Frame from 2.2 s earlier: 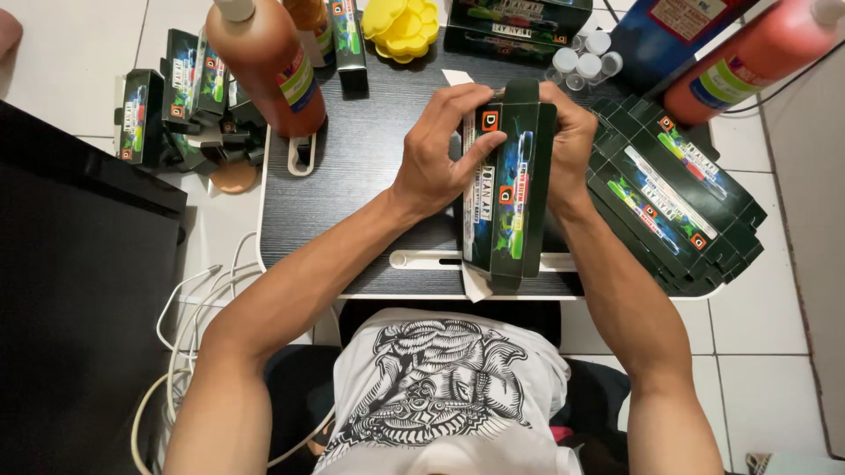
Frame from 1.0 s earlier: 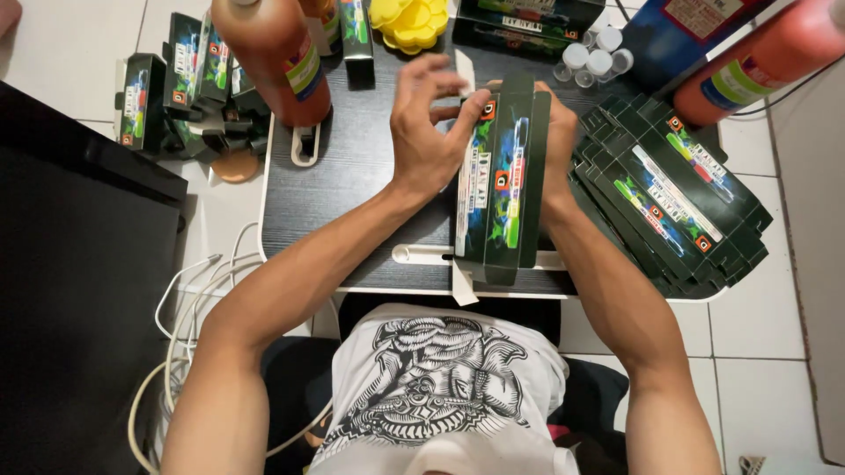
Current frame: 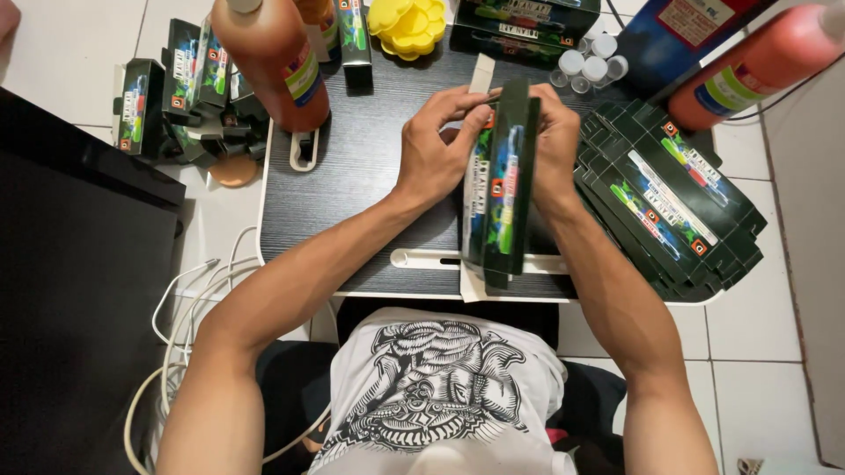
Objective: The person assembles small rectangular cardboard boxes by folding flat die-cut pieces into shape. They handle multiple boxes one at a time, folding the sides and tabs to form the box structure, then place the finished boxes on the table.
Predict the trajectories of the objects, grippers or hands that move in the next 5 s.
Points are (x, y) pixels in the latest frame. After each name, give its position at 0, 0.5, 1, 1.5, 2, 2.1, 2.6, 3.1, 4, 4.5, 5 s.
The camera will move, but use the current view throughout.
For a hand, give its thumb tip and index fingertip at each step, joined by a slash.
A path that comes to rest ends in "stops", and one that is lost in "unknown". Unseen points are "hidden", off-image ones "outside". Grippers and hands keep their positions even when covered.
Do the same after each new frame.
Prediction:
dark green printed cardboard box: (500, 185) (519, 185) (524, 142) (543, 57) (512, 41) (508, 41) (503, 44) (526, 45) (503, 42) (510, 47) (501, 53)
left hand: (487, 113)/(488, 97) (498, 121)/(493, 93) (485, 97)/(477, 69) (494, 123)/(484, 108) (491, 124)/(490, 111) (491, 120)/(494, 107) (489, 121)/(493, 109) (496, 124)/(499, 113) (484, 99)/(472, 75) (486, 108)/(469, 69) (483, 99)/(486, 84)
right hand: (489, 110)/(494, 100) (522, 109)/(527, 128) (524, 122)/(527, 115) (549, 123)/(541, 119) (513, 109)/(533, 102) (514, 108)/(527, 101) (493, 113)/(499, 112) (495, 115)/(503, 110) (489, 115)/(508, 105) (490, 111)/(510, 105) (508, 104)/(517, 100)

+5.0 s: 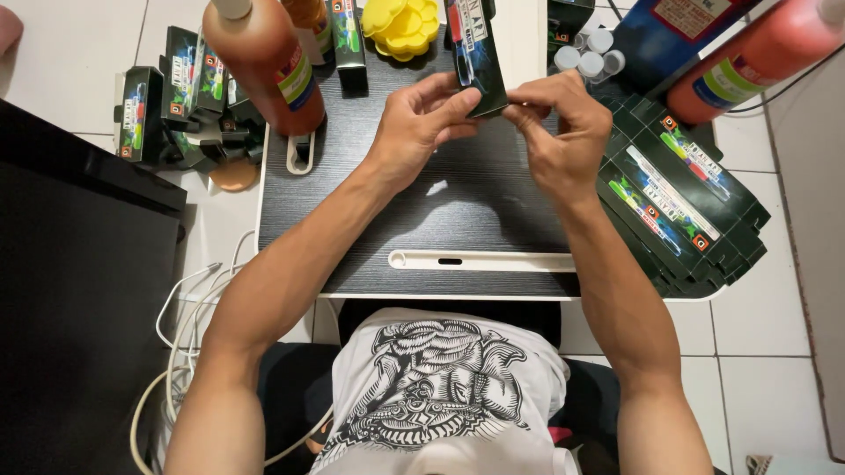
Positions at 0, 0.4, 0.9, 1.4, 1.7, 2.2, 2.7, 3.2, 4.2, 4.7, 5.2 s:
dark green printed cardboard box: (491, 50) (498, 50) (498, 57) (487, 67) (481, 67) (464, 75) (452, 67) (450, 63) (447, 107) (482, 111) (516, 100)
left hand: (475, 97)/(479, 82) (483, 109)/(474, 77) (485, 121)/(470, 84) (477, 102)/(474, 89) (482, 111)/(468, 71) (463, 78)/(452, 66) (441, 54)/(418, 68) (468, 84)/(451, 75) (489, 118)/(447, 82) (480, 122)/(469, 94) (469, 119)/(520, 103)
right hand: (499, 101)/(509, 96) (499, 106)/(499, 111) (489, 114)/(490, 120) (479, 126)/(484, 138) (469, 137)/(486, 135) (466, 145)/(492, 140) (493, 129)/(497, 111) (519, 90)/(524, 122) (494, 132)/(507, 96) (489, 151)/(495, 138) (520, 123)/(526, 121)

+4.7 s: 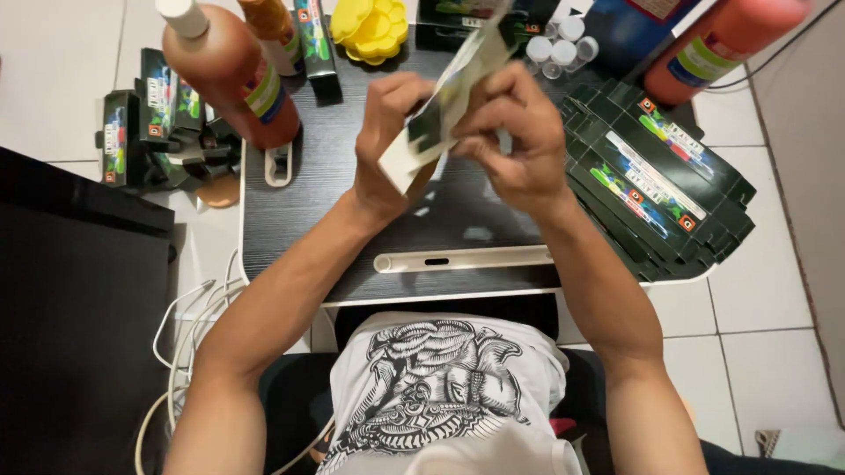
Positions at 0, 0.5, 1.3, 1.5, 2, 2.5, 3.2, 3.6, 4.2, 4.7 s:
dark green printed cardboard box: (444, 108) (478, 94) (459, 82) (455, 82) (450, 105) (448, 110) (446, 115) (494, 94) (481, 105) (467, 103)
left hand: (443, 119)/(429, 91) (433, 117)/(479, 97) (432, 91)/(421, 93) (430, 91)/(418, 95) (455, 131)/(447, 131) (455, 139)/(447, 137) (474, 139)/(454, 75) (470, 164)/(450, 122) (464, 131)/(458, 105) (461, 124)/(435, 113)
right hand: (454, 148)/(461, 135) (484, 117)/(492, 114) (488, 107)/(481, 110) (489, 110)/(478, 116) (463, 127)/(463, 130) (456, 136)/(457, 138) (452, 137)/(462, 154) (527, 72)/(522, 100) (516, 78)/(525, 58) (503, 59)/(538, 55)

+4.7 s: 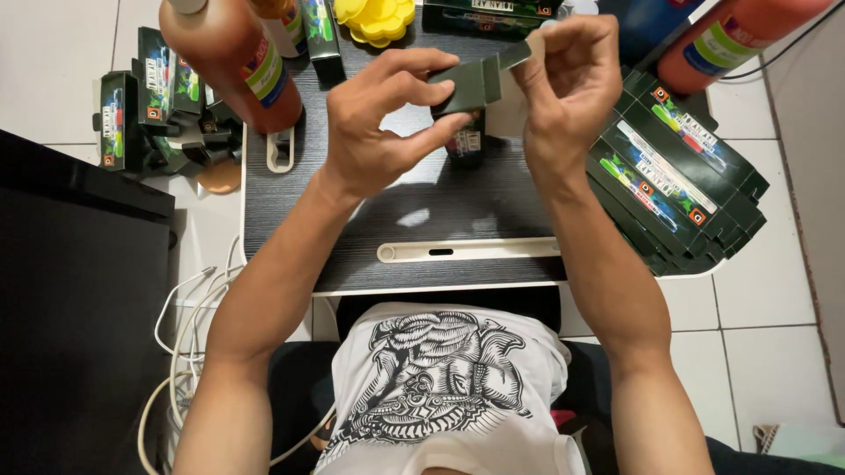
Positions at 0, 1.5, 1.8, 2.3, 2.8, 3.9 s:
dark green printed cardboard box: (478, 90) (497, 49) (509, 44) (435, 33) (463, 28) (483, 30)
left hand: (472, 112)/(445, 100) (413, 53)/(399, 68) (424, 59)/(409, 56) (432, 78)/(404, 73) (448, 89)/(438, 88) (458, 106)/(444, 103)
right hand: (517, 44)/(554, 40) (515, 59)/(499, 79) (527, 53)/(504, 74) (449, 83)/(458, 61) (436, 74)/(459, 94) (437, 89)/(456, 85)

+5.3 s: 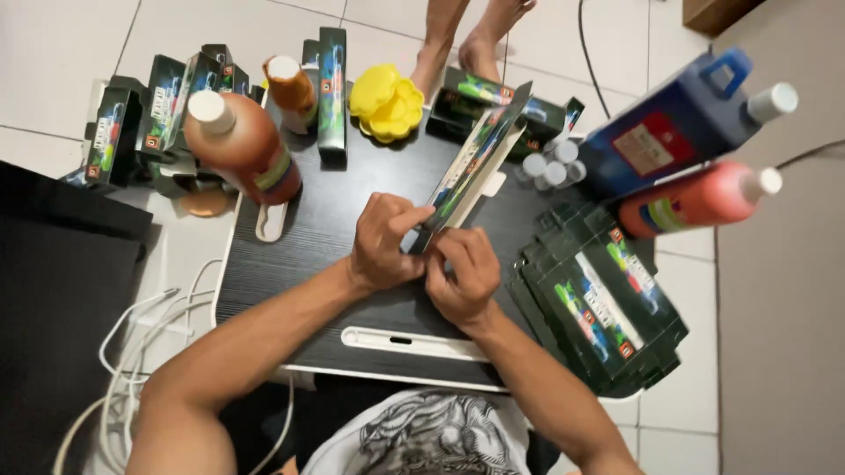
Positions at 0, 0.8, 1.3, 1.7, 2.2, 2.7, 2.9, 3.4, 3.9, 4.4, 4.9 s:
dark green printed cardboard box: (470, 172) (472, 189) (439, 198) (447, 221) (439, 218) (426, 218) (424, 217) (432, 212) (438, 218) (434, 221) (430, 220)
left hand: (441, 235)/(431, 209) (429, 237)/(428, 225) (412, 249)/(410, 228) (400, 240)/(391, 206) (379, 214)/(376, 198) (363, 214)/(349, 210) (360, 210)/(349, 211) (373, 203)/(365, 182) (383, 207)/(374, 220) (379, 210)/(383, 202) (388, 212)/(381, 198)
right hand: (434, 237)/(428, 245) (433, 242)/(428, 252) (405, 253)/(404, 261) (514, 207)/(530, 190) (497, 227)/(528, 201) (490, 209)/(500, 209) (492, 209)/(492, 208) (492, 210)/(495, 205) (496, 202)/(503, 210) (492, 210)/(494, 199) (483, 217)/(487, 205)

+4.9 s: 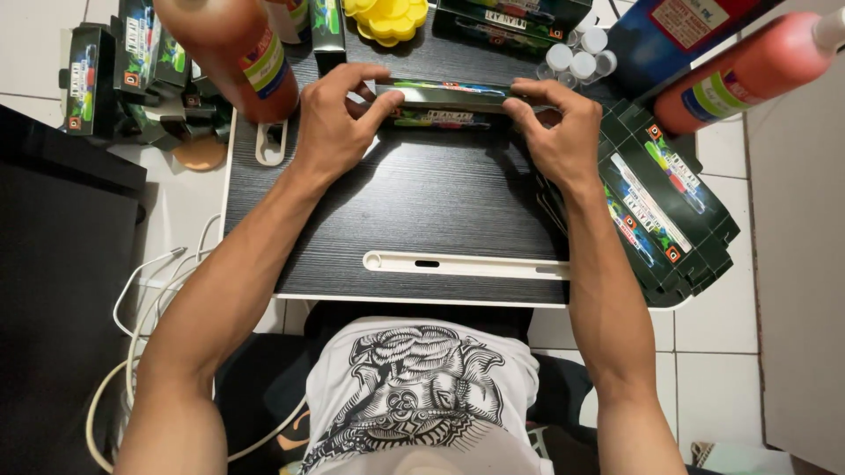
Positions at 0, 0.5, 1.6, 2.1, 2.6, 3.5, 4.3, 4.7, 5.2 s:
dark green printed cardboard box: (446, 104) (452, 104) (447, 102) (341, 61) (120, 32) hidden (98, 60) stops
left hand: (398, 92)/(389, 74) (405, 102)/(399, 84) (406, 128)/(399, 75) (322, 141)/(256, 59) (118, 57)/(84, 33) outside (446, 119)/(449, 98) (449, 136)/(452, 120) (446, 142)/(449, 129)
right hand: (507, 101)/(511, 87) (502, 102)/(508, 88) (527, 83)/(543, 60) (497, 107)/(513, 78) (482, 119)/(485, 97) (474, 125)/(474, 116) (469, 125)/(472, 114) (505, 167)/(513, 138) (591, 237)/(625, 196)

